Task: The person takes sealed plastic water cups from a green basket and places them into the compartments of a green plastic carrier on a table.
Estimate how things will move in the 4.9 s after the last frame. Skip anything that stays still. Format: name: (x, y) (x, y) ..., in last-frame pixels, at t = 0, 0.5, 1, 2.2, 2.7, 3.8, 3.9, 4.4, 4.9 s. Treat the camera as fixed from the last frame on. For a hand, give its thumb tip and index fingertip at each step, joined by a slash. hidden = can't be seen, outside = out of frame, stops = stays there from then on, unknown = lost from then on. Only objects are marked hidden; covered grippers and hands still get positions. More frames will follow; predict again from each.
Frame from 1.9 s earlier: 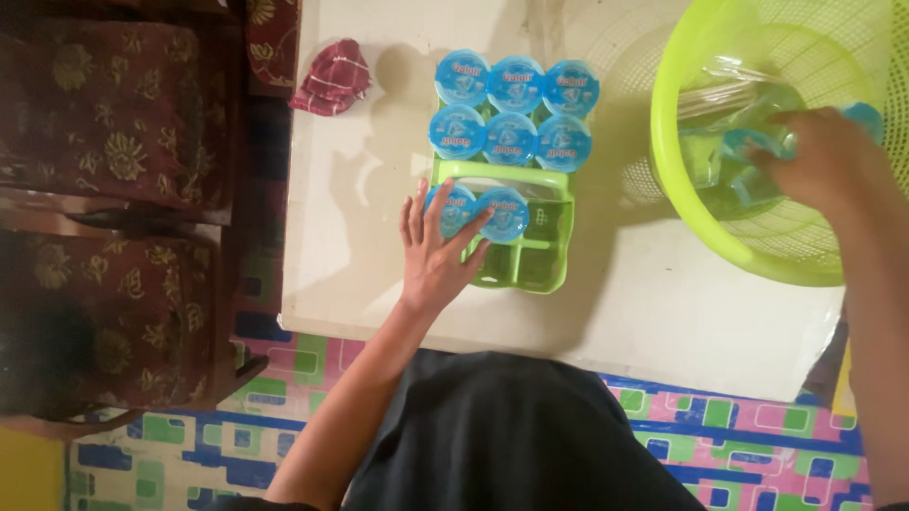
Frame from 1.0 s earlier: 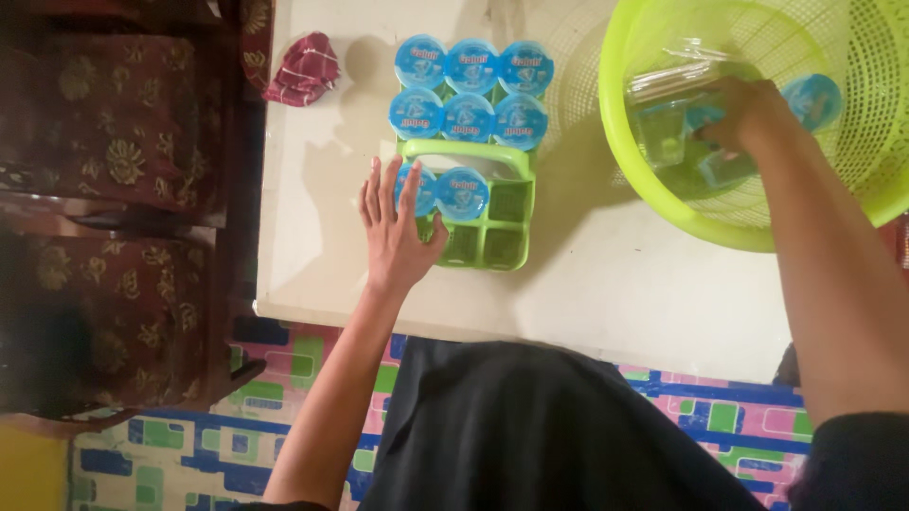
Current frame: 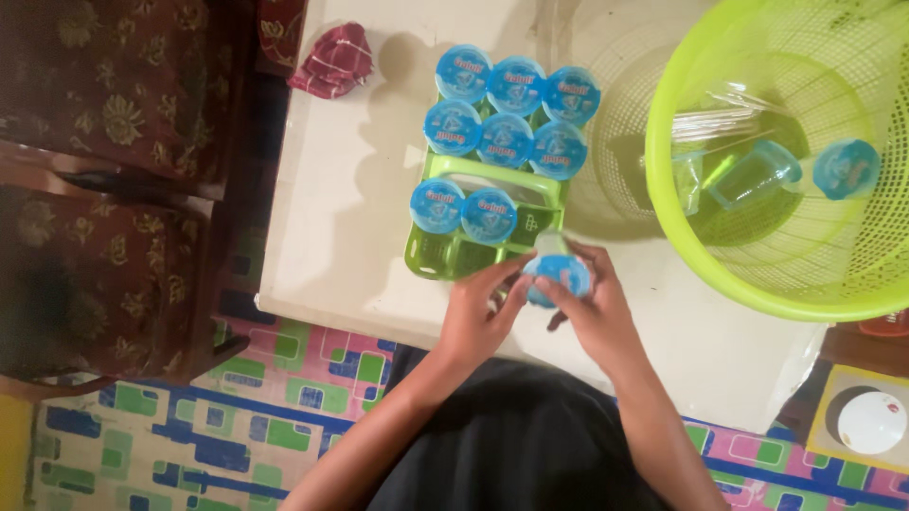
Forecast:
sealed water cup with blue lid: (555, 277) (533, 245) (536, 235) (537, 232) (536, 232) (536, 234) (539, 235) (537, 234) (541, 227)
left hand: (528, 284)/(530, 255) (517, 258)/(507, 230) (517, 245)/(513, 219) (531, 264)/(524, 204) (532, 264)/(523, 204) (515, 267)/(496, 192) (505, 261)/(482, 189) (495, 254)/(483, 193) (451, 246)/(417, 184)
right hand: (546, 283)/(565, 242) (531, 254)/(551, 219) (552, 235)/(556, 221) (548, 263)/(564, 229) (548, 262)/(563, 224) (545, 258)/(571, 216) (537, 267)/(575, 219) (525, 264)/(549, 228) (490, 258)/(494, 240)

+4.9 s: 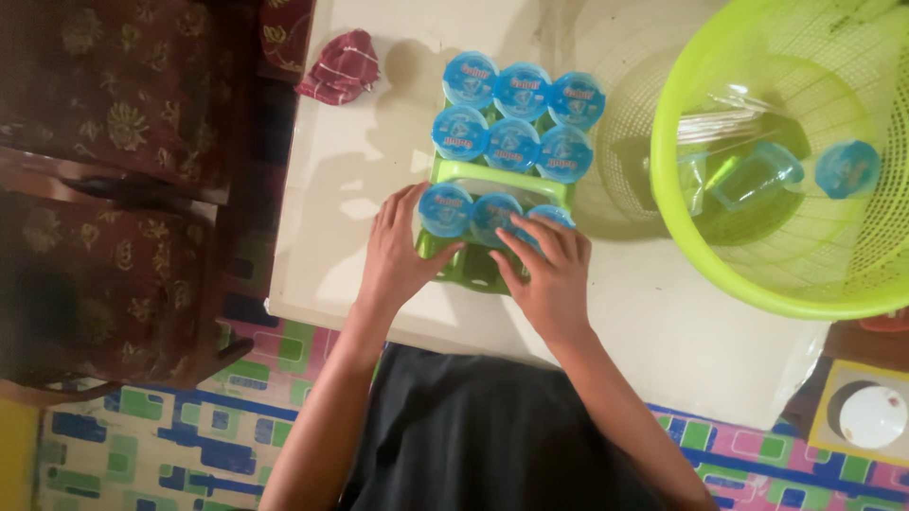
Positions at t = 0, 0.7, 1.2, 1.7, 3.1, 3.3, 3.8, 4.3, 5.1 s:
sealed water cup with blue lid: (757, 176) (757, 176) (757, 176) (752, 177) (540, 297) (527, 292) (527, 280) stops
left hand: (459, 245)/(426, 184) (443, 241)/(433, 185) (506, 271)/(512, 222) (534, 260)/(531, 214) (505, 309)/(503, 276) (514, 298)/(508, 268) (508, 291)/(503, 259) (511, 293)/(518, 261) (516, 296)/(517, 259)
right hand: (499, 257)/(504, 239) (491, 252)/(499, 252) (620, 256)/(623, 249) (741, 197)/(735, 140) (516, 304)/(554, 269) (508, 307)/(537, 266) (514, 314)/(570, 264) (524, 314)/(554, 273) (540, 308)/(558, 289)

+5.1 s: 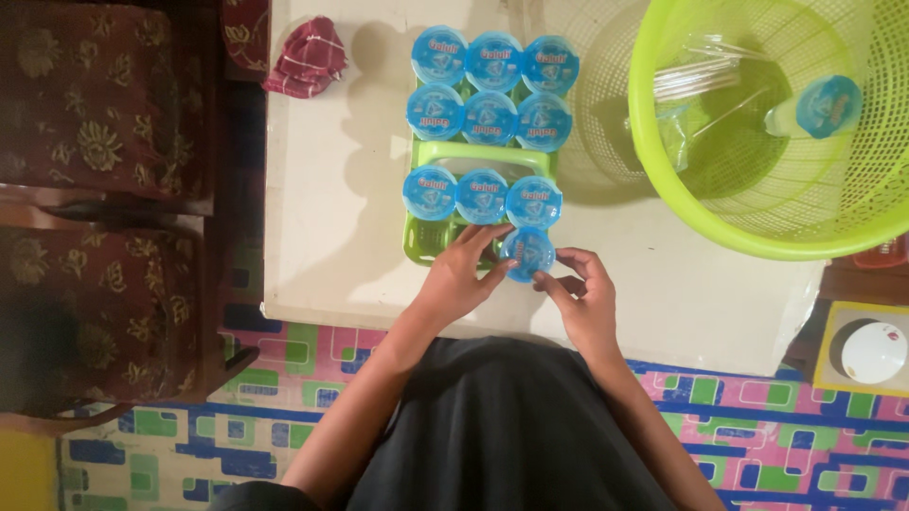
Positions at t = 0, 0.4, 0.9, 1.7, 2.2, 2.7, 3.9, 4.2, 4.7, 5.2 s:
sealed water cup with blue lid: (821, 108) (821, 108) (821, 108) (821, 108) (821, 108) (821, 108) (821, 108) (821, 108) (821, 108) (838, 120)
left hand: (513, 266)/(511, 228) (513, 260)/(503, 237) (507, 249)/(499, 240) (511, 263)/(499, 244) (515, 266)/(497, 248) (515, 257)/(503, 232) (485, 270)/(497, 245) stops
right hand: (540, 277)/(556, 255) (546, 269)/(550, 258) (550, 258)/(547, 255) (550, 241)/(545, 244) (549, 234)/(544, 238) (550, 202)/(555, 194) (532, 281)/(550, 245) (531, 272)/(551, 229) (535, 280)/(558, 233) (828, 152)/(873, 76)

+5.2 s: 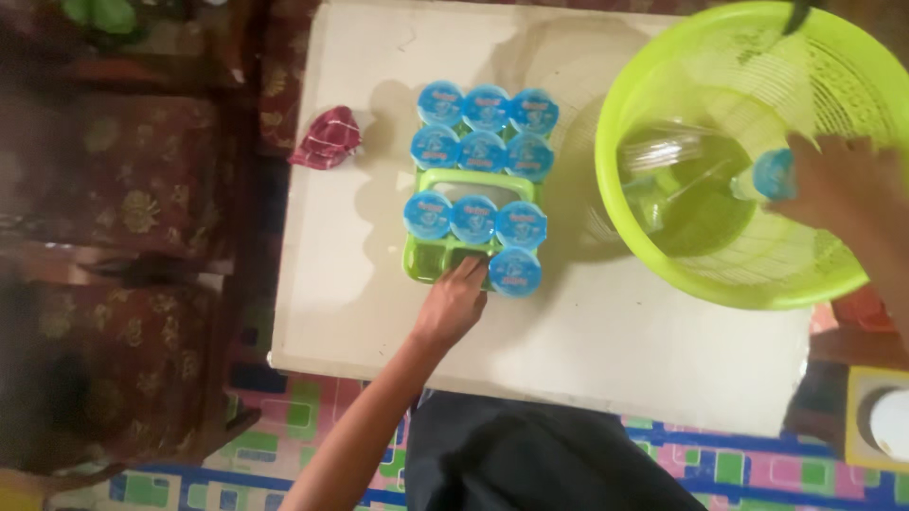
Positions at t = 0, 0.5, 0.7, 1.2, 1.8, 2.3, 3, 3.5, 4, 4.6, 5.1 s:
sealed water cup with blue lid: (514, 271) (514, 271) (514, 271) (514, 271) (514, 271) (514, 271) (499, 260) stops
sealed water cup with blue lid: (773, 176) (768, 178) (818, 181) (471, 277) (456, 261) (453, 253) (446, 257) (445, 259) (450, 256) stops
left hand: (478, 295)/(486, 270) (460, 292)/(474, 253) (446, 295)/(446, 262) (428, 280)/(426, 265) (439, 272)/(437, 240) (431, 276)/(422, 242) (448, 285)/(422, 242) (447, 285)/(427, 238) (440, 279)/(430, 236) (439, 272)/(431, 233) (437, 265)/(441, 229)
right hand: (768, 201)/(792, 141) (749, 200)/(790, 165) (777, 214)/(802, 196) (456, 301)/(469, 241) (446, 282)/(465, 223) (481, 304)/(508, 279) (468, 260)/(471, 247) (465, 264)/(470, 247) (470, 263)/(473, 243) (470, 265)/(473, 245) (455, 285)/(470, 239)

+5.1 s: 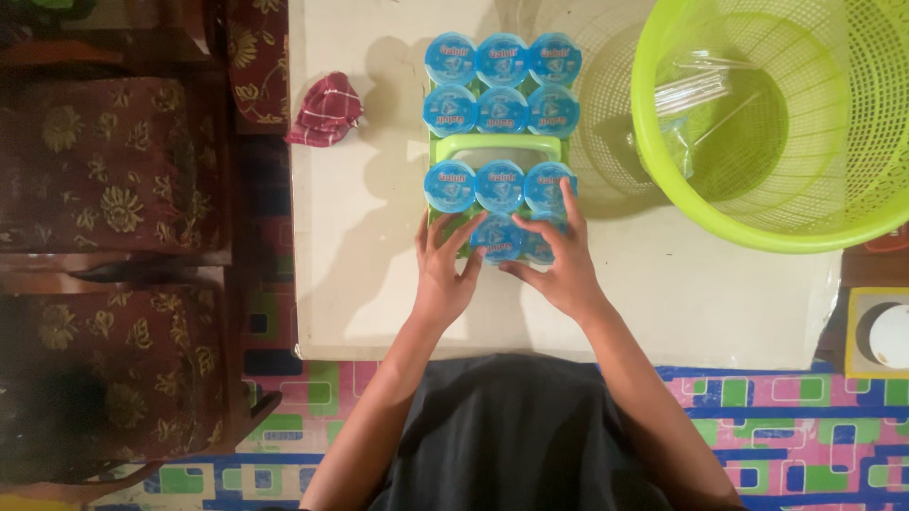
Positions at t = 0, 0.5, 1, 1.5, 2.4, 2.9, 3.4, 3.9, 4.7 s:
sealed water cup with blue lid: (676, 145) (676, 145) (676, 145) (676, 145) (675, 140) (775, 83) (436, 244) stops
left hand: (481, 252)/(483, 214) (483, 252)/(476, 216) (483, 249)/(480, 215) (481, 247)/(481, 212) (471, 252)/(450, 221) (410, 273)/(393, 251) (412, 249)/(416, 230) (426, 254)/(422, 231) (431, 257)/(428, 224)
right hand: (502, 271)/(514, 221) (527, 268)/(546, 216) (526, 262)/(557, 206) (530, 265)/(556, 203) (677, 164)/(673, 114) (729, 116)/(755, 72) (443, 271)/(426, 213) (440, 275)/(433, 216) (451, 277)/(461, 229)

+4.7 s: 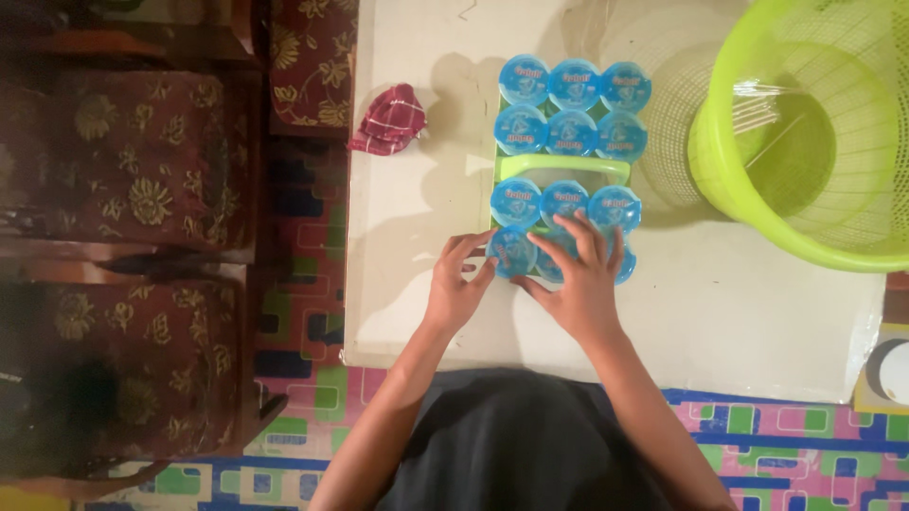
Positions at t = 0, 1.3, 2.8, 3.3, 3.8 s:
left hand: (494, 263)/(494, 231) (494, 257)/(486, 250) (493, 247)/(474, 238) (514, 228)/(502, 194) (514, 227)/(503, 192)
right hand: (514, 284)/(531, 238) (529, 276)/(524, 238) (543, 284)/(552, 241) (542, 273)/(572, 229) (546, 265)/(577, 222)

